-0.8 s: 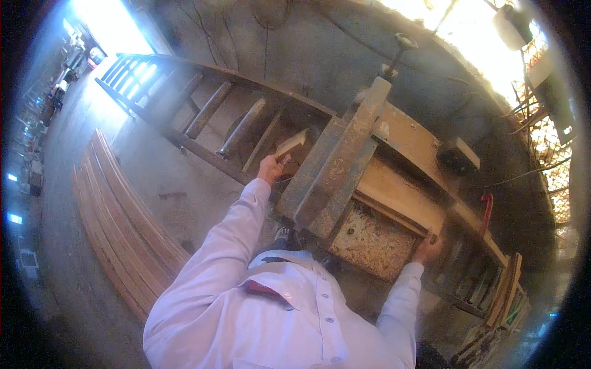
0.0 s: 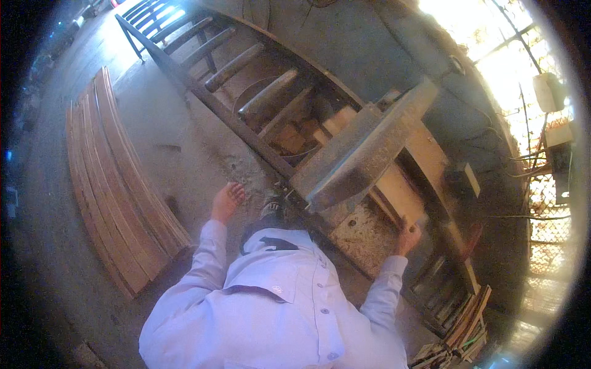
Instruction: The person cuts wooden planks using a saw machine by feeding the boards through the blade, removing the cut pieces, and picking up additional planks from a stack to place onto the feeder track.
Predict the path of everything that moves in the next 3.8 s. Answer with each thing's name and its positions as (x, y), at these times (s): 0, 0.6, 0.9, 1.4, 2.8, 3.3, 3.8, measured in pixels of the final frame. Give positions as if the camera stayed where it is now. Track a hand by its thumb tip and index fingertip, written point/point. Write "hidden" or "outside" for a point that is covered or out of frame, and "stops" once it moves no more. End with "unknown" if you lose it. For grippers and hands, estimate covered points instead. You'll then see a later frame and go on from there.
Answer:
stack of short cut wooden boards: (395, 194) (387, 194) (388, 227) (417, 274) (413, 298) hidden hidden
thin wooden stick: hidden hidden hidden hidden (372, 153) (335, 203) (290, 259)
left hand: (228, 187)/(235, 186) (230, 233)/(227, 227) (235, 221)/(235, 224) (241, 229)/(240, 226) (225, 280)/(225, 280) (243, 316)/(239, 319) (235, 296)/(232, 293)
right hand: (406, 217)/(408, 221) (404, 223)/(400, 227) (432, 277)/(428, 279) (407, 281)/(406, 281) (377, 154)/(383, 150) (385, 179)/(382, 179) (298, 267)/(299, 264)

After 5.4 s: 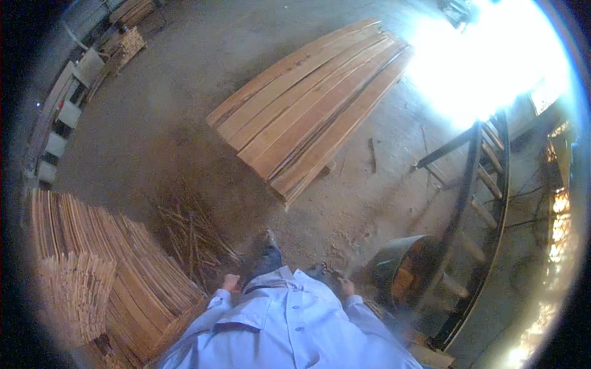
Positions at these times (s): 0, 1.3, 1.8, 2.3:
thin wooden stick: (340, 278) (323, 216) (319, 242) (278, 208)
left hand: (239, 278)/(238, 277) (216, 202)/(215, 207) (221, 172)/(221, 177) (232, 178)/(230, 182)
right hand: (336, 279)/(338, 280) (324, 209)/(325, 211) (312, 239)/(317, 242) (273, 203)/(276, 209)

